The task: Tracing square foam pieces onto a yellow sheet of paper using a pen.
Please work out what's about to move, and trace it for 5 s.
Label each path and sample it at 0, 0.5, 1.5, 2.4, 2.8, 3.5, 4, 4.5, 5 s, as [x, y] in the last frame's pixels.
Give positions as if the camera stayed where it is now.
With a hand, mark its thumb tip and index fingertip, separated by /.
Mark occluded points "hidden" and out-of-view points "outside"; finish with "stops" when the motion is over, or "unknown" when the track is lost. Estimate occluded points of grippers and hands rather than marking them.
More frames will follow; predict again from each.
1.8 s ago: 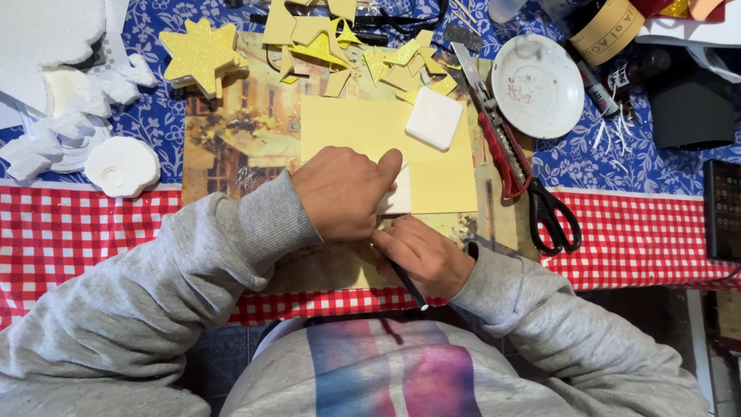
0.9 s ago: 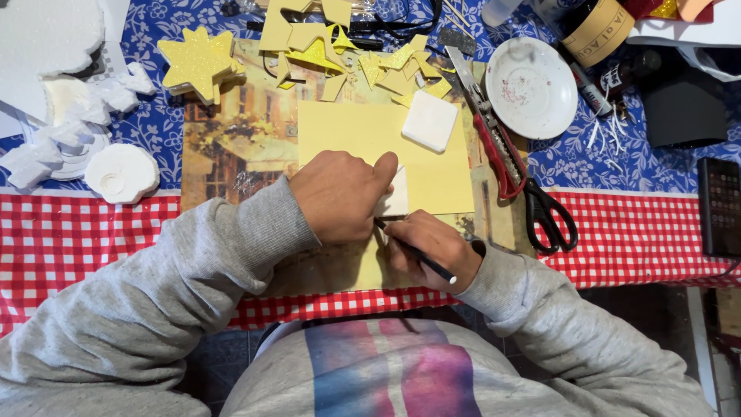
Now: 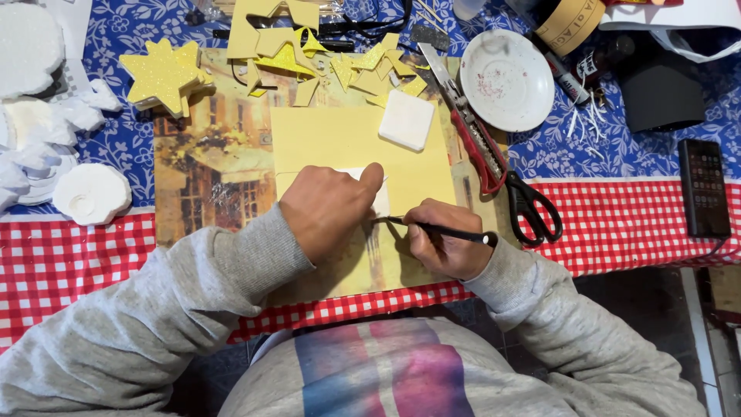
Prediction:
black pen: [438, 229] [448, 210] [410, 180] [405, 161] [372, 101] [393, 120] [405, 202] [385, 206] [378, 209]
yellow paper sheet: [361, 160] [361, 160] [361, 160] [353, 169] [337, 203] [317, 195] [311, 191] [305, 192] [305, 192]
white foam square: [374, 195] [373, 196] [364, 194] [380, 174] [333, 108] [313, 107] stops
white foam square: [406, 120] [406, 120] [406, 120] [406, 120] [391, 124] [368, 129] [373, 211] [365, 218] [360, 220]
small thin white stick: hidden hidden hidden [312, 161] hidden hidden hidden hidden [309, 248]
left hand: [360, 209]/[358, 184] [360, 204]/[358, 183] [355, 214]/[361, 181] [324, 228]/[305, 149] [295, 262]/[275, 177] [345, 285]/[349, 257] [327, 278]/[325, 240] [319, 274]/[320, 233] [315, 265]/[311, 233]
right hand: [414, 226]/[411, 223] [422, 208]/[420, 204] [383, 228]/[389, 171] [383, 200]/[384, 149] [338, 136]/[349, 87] [378, 154]/[379, 106] [399, 213]/[385, 199] [377, 243]/[362, 205] [368, 248]/[355, 207]

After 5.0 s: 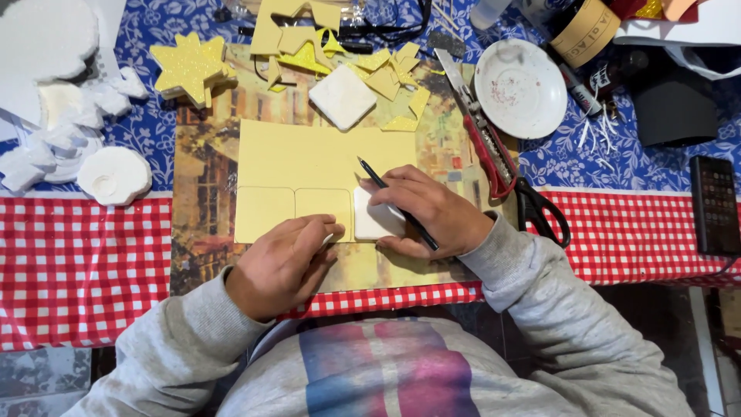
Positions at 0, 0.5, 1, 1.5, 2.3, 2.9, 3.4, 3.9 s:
left hand: [332, 255]/[332, 223] [331, 254]/[335, 230] [331, 253]/[334, 229] [331, 254]/[334, 227] [330, 253]/[334, 227] [330, 255]/[333, 228] [329, 256]/[331, 227] [383, 267]/[383, 243]

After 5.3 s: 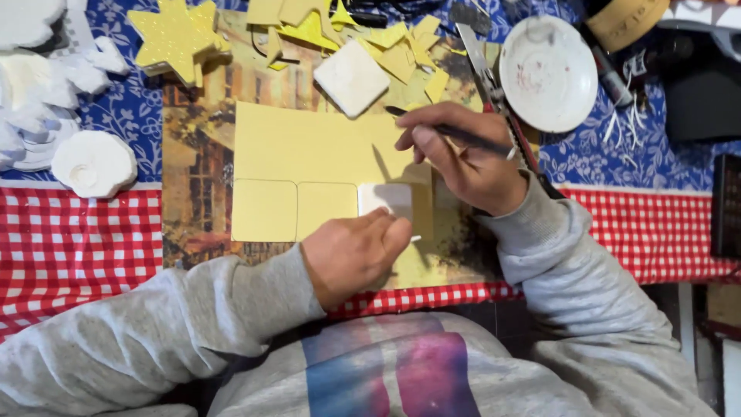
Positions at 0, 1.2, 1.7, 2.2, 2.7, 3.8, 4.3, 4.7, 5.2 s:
black pen: [452, 133] [390, 140] [380, 146] [382, 145] [392, 149] [464, 161] [467, 206] [465, 222] [462, 247]
small thin white stick: [415, 239] [421, 250] [421, 249] [421, 248] [420, 248] hidden hidden [416, 232] [412, 210]
left hand: [389, 257]/[391, 238] [391, 256]/[389, 248] [391, 253]/[386, 249] [390, 255]/[388, 250] [392, 255]/[392, 247] [396, 237]/[397, 232] [395, 237]/[396, 228] [395, 235]/[393, 228] [383, 233]/[401, 199]
right hand: [420, 130]/[405, 123] [367, 165]/[370, 161] [357, 170]/[361, 166] [359, 170]/[364, 167] [368, 170]/[373, 167] [437, 174]/[440, 171] [437, 212]/[437, 211] [434, 225]/[435, 224] [429, 238]/[433, 236]

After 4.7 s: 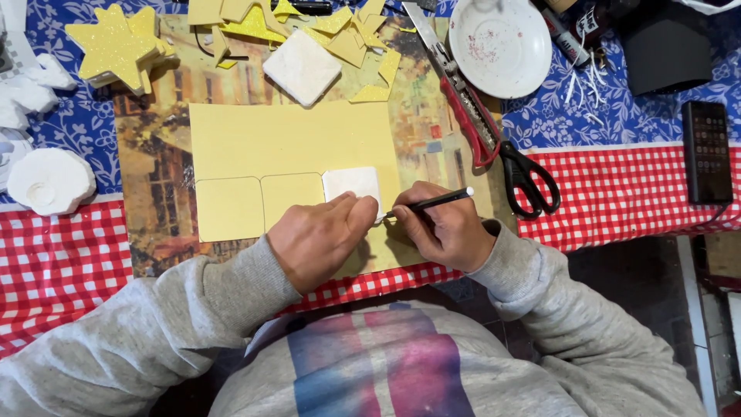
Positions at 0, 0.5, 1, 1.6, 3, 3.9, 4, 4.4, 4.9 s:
black pen: [428, 203] [427, 228] [434, 220] [401, 275] [422, 267] [388, 258] [392, 256] [448, 259] [406, 186]
white foam square: [351, 191] [352, 192] [350, 192] [359, 199] [360, 202] [363, 199] [363, 199] [363, 199] [369, 188]
small thin white stick: [380, 219] [372, 197] [371, 192] [375, 185] [375, 185] [377, 184] [378, 184] [373, 178] hidden
left hand: [359, 224]/[355, 217] [346, 224]/[359, 187] [343, 220]/[355, 189] [356, 207]/[354, 187] [357, 215]/[356, 190] [356, 211]/[356, 187] [358, 208]/[358, 187] [358, 210]/[353, 188] [265, 246]/[237, 179]
right hand: [397, 209]/[398, 209] [393, 224]/[397, 221] [397, 219]/[401, 219] [373, 260]/[366, 248] [394, 249]/[390, 242] [362, 250]/[358, 237] [365, 246]/[363, 236] [411, 239]/[405, 225] [378, 221]/[397, 182]

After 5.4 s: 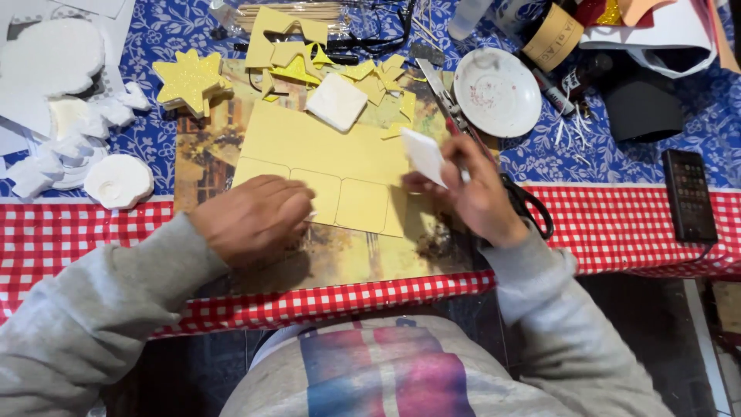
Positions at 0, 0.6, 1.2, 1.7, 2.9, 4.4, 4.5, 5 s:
black pen: [459, 153] [444, 109] [383, 197] [375, 205] [405, 198] [375, 207] stops
yellow paper sheet: [326, 173] [316, 166] [314, 192] [313, 188] stops
white foam square: [425, 158] [417, 89] [349, 210] [341, 214] [341, 218] [342, 221] [342, 220] [340, 229]
left hand: [304, 228]/[302, 208] [306, 229]/[313, 213] [257, 208]/[268, 189] [291, 237]/[282, 205] stops
right hand: [444, 166]/[442, 160] [425, 109]/[437, 98] [365, 240]/[374, 203] [359, 245]/[361, 204] [382, 201]/[392, 176] [358, 249]/[348, 194] [358, 249]/[350, 195] [358, 253]/[362, 214]

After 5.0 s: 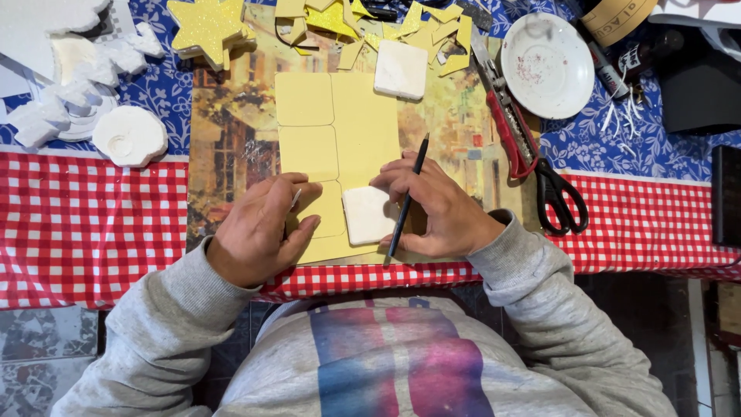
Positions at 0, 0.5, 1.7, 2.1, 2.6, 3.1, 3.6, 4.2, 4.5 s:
right hand: [385, 241]/[394, 200] [395, 243]/[393, 204] [401, 245]/[394, 208] [399, 247]/[396, 210] [398, 247]/[395, 210] [400, 245]/[392, 209] [389, 238]/[390, 205] stops

